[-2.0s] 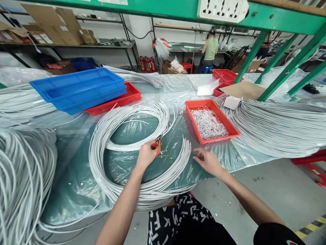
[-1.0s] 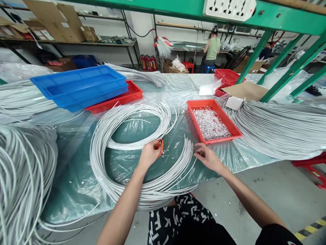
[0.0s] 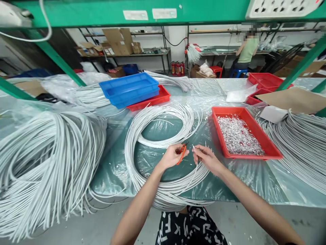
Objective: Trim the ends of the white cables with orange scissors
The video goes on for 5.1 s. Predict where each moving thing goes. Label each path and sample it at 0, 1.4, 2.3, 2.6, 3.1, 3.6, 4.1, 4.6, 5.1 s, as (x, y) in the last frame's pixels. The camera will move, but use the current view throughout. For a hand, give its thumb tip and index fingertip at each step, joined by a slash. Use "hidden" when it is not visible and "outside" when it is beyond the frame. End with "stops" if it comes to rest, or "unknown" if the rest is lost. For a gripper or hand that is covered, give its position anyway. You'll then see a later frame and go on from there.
orange scissors: (182, 152) (183, 157) (183, 158) (182, 158) (183, 160) (181, 159) (184, 159) (184, 160) (181, 157)
left hand: (189, 153)/(186, 154) (189, 158)/(182, 162) (190, 161)/(180, 163) (191, 161)/(182, 165) (191, 162)/(181, 164) (190, 161)/(181, 165) (190, 159)/(181, 164) (191, 162)/(182, 165) (191, 159)/(189, 160)
right hand: (194, 150)/(193, 153) (193, 150)/(191, 156) (193, 153)/(193, 158) (193, 154)/(195, 159) (194, 154)/(198, 162) (192, 155)/(194, 159) (194, 152)/(194, 158) (195, 153)/(198, 161) (191, 156)/(191, 163)

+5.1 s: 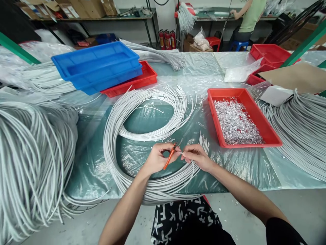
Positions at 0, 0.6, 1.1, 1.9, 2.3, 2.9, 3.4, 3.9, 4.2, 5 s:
orange scissors: (171, 154) (169, 156) (169, 153) (166, 149) (164, 144) (165, 139) (168, 141) stops
white cable: (192, 161) (187, 162) (188, 158) (188, 155) (190, 153) (206, 181) hidden hidden hidden hidden
left hand: (182, 156)/(180, 156) (182, 164)/(179, 161) (181, 157)/(178, 156) (179, 149)/(176, 151) (174, 140)/(173, 143) (170, 139)/(168, 143) (172, 141)/(170, 145) (172, 142)/(169, 147) stops
right hand: (182, 153)/(182, 160) (183, 160)/(183, 167) (181, 157)/(184, 161) (183, 152)/(184, 158) (184, 150)/(183, 156) (212, 167)/(210, 171) (221, 198)/(216, 211) (213, 162)/(211, 156) (208, 156)/(208, 151) (210, 157)/(214, 152)

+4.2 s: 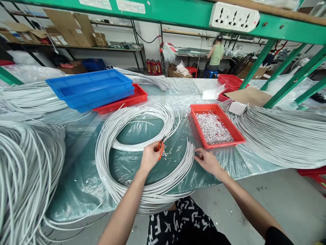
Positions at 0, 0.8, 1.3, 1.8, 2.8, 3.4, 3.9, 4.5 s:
orange scissors: (161, 148) (162, 148) (160, 147) (163, 152) (165, 154) stops
white cable: (193, 161) (194, 158) (179, 157) (180, 158) (183, 156) (182, 155) (182, 153) (183, 152)
left hand: (164, 147)/(161, 152) (164, 147)/(160, 153) (165, 145)/(164, 149) (170, 150)/(170, 150) (171, 153)/(167, 158) (171, 153)/(162, 159) stops
right hand: (195, 156)/(195, 153) (196, 156)/(199, 151) (172, 146)/(172, 147) (170, 148)/(171, 154) (175, 143)/(172, 149) (174, 145)/(172, 151) (174, 147)/(176, 152) (176, 146)/(175, 152)

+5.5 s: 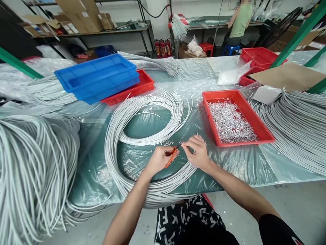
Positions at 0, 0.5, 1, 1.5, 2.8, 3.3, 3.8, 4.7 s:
orange scissors: (173, 154) (173, 154) (173, 154) (167, 153) stops
white cable: (192, 152) (191, 152) (191, 156) (186, 155) (185, 152) (186, 154) (184, 158) (182, 155)
left hand: (179, 153)/(170, 160) (179, 153)/(171, 160) (179, 153)/(170, 159) (177, 152)/(176, 150) (178, 152)/(175, 153) (177, 151)/(172, 157) (175, 154)/(172, 161) (176, 152)/(173, 157)
right hand: (183, 144)/(183, 149) (183, 145)/(181, 148) (182, 145)/(187, 153) (178, 149)/(179, 158) (176, 150)/(178, 155) (178, 151)/(176, 154) (178, 155)/(175, 157) (178, 152)/(178, 157)

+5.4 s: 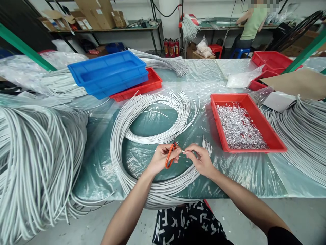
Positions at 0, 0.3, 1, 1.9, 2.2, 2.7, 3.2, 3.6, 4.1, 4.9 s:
orange scissors: (172, 152) (176, 156) (178, 158) (177, 157) (177, 158) (177, 158) (172, 159) (174, 157) (171, 153) (176, 157)
white cable: (191, 154) (196, 156) (198, 154) (197, 154) (197, 160) (198, 159) (192, 157) (190, 157) (189, 159) (191, 155)
left hand: (183, 151)/(178, 157) (186, 157)/(181, 159) (185, 160)/(176, 164) (184, 159)/(173, 163) (184, 160)/(171, 162) (186, 162)/(177, 163) (184, 159)/(183, 157) (180, 156)/(180, 157) (183, 155)/(176, 161) (184, 157)/(183, 154)
right hand: (186, 151)/(185, 155) (191, 148)/(189, 149) (190, 149)/(189, 151) (189, 150)/(188, 154) (189, 150)/(193, 160) (192, 150)/(195, 158) (185, 156)/(186, 161) (185, 155)/(185, 161) (184, 158)/(180, 159) (186, 153)/(185, 157)

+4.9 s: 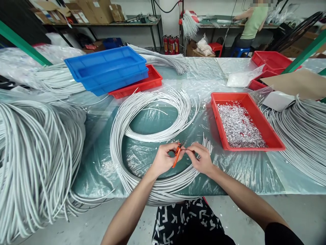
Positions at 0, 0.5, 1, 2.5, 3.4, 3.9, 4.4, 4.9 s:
orange scissors: (177, 154) (176, 153) (169, 144) (167, 140) (166, 140) (166, 140) (169, 141) (175, 152)
white cable: hidden hidden hidden hidden hidden (206, 163) (192, 158) (195, 155)
left hand: (185, 155)/(184, 152) (181, 151)/(181, 151) (177, 141)/(177, 143) (172, 142)/(172, 140) (172, 140)/(171, 140) (172, 140)/(171, 141) (172, 140)/(172, 143) (184, 153)/(180, 152)
right hand: (187, 150)/(186, 155) (188, 149)/(187, 154) (189, 147)/(188, 152) (211, 200)/(212, 215) (209, 163)/(211, 155) (208, 161)/(210, 152) (187, 150)/(184, 151) (191, 144)/(187, 151)

